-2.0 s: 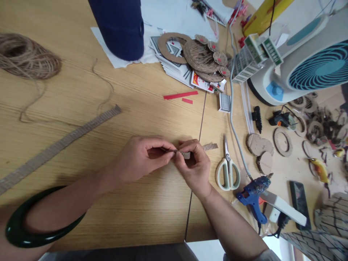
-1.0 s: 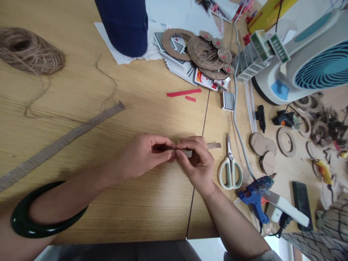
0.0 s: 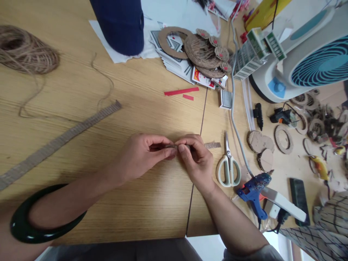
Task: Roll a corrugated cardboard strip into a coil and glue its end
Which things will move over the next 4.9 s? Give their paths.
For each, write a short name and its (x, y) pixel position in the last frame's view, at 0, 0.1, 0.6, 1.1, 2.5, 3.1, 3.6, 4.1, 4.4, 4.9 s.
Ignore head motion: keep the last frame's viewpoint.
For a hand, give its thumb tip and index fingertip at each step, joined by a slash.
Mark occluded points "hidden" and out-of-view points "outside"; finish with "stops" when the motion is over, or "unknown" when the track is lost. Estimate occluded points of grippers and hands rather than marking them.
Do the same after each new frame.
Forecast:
left hand: (176, 151)/(176, 151) (176, 148)/(177, 149) (175, 146)/(177, 145) (173, 147)/(175, 146) (175, 151)/(180, 151) (176, 155)/(178, 153) (174, 151)/(175, 151) (174, 149)/(179, 144) (175, 155)/(175, 154) (174, 150)/(174, 151)
right hand: (179, 145)/(177, 147) (179, 145)/(178, 144) (179, 146)/(180, 148) (178, 146)/(179, 149) (179, 149)/(184, 149) (178, 150)/(180, 151) (176, 149)/(177, 149) (182, 146)/(182, 150) (177, 149)/(178, 153) (177, 149)/(179, 150)

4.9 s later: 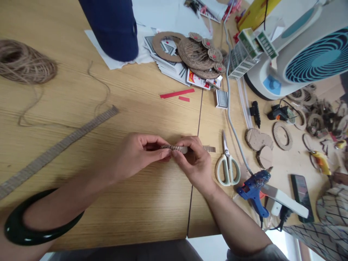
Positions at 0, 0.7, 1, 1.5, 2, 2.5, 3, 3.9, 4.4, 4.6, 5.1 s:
short corrugated cardboard strip: (184, 149) (185, 150) (184, 151) (184, 152) (186, 153) (184, 151) (185, 151) (186, 156) stops
right hand: (174, 150)/(176, 151) (176, 149)/(177, 152) (175, 149)/(175, 152) (174, 150)/(177, 154) (175, 151)/(180, 156) (175, 149)/(177, 153) (175, 150)/(178, 153) (177, 152)/(182, 158) (177, 152)/(182, 158) (177, 152)/(182, 157) (175, 152)/(180, 155)

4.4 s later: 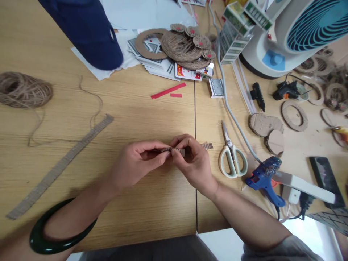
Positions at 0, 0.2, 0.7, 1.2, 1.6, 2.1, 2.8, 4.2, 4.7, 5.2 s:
right hand: (172, 150)/(178, 155) (172, 150)/(178, 154) (171, 150)/(176, 153) (169, 149)/(171, 151) (170, 149)/(172, 153) (170, 147)/(171, 148) (170, 150)/(170, 153) (172, 146)/(170, 148) (170, 147)/(170, 148) (170, 149)/(172, 153)

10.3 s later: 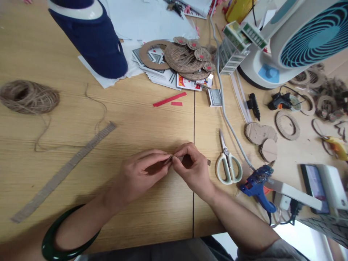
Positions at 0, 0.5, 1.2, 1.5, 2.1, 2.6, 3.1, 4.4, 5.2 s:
left hand: (169, 162)/(174, 161) (168, 159)/(171, 158) (168, 158)/(172, 157) (167, 159)/(173, 157) (171, 161)/(173, 158) (170, 161)/(171, 160) (171, 164)/(173, 163) (166, 157)/(167, 156) (165, 159)/(168, 158)
right hand: (174, 156)/(177, 160) (172, 156)/(174, 159) (172, 156)/(174, 159) (173, 156)/(175, 159) (173, 156)/(177, 159) (170, 156)/(171, 158) (171, 157)/(172, 163) (170, 158)/(170, 161) (170, 157)/(174, 160)

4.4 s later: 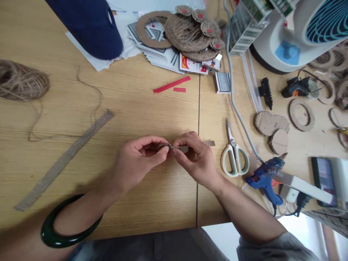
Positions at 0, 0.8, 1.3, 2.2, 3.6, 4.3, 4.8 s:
left hand: (168, 148)/(169, 146) (168, 150)/(171, 149) (169, 150)/(171, 150) (172, 153)/(171, 153) (169, 151)/(173, 152) (168, 151)/(170, 151) (172, 155)/(171, 154)

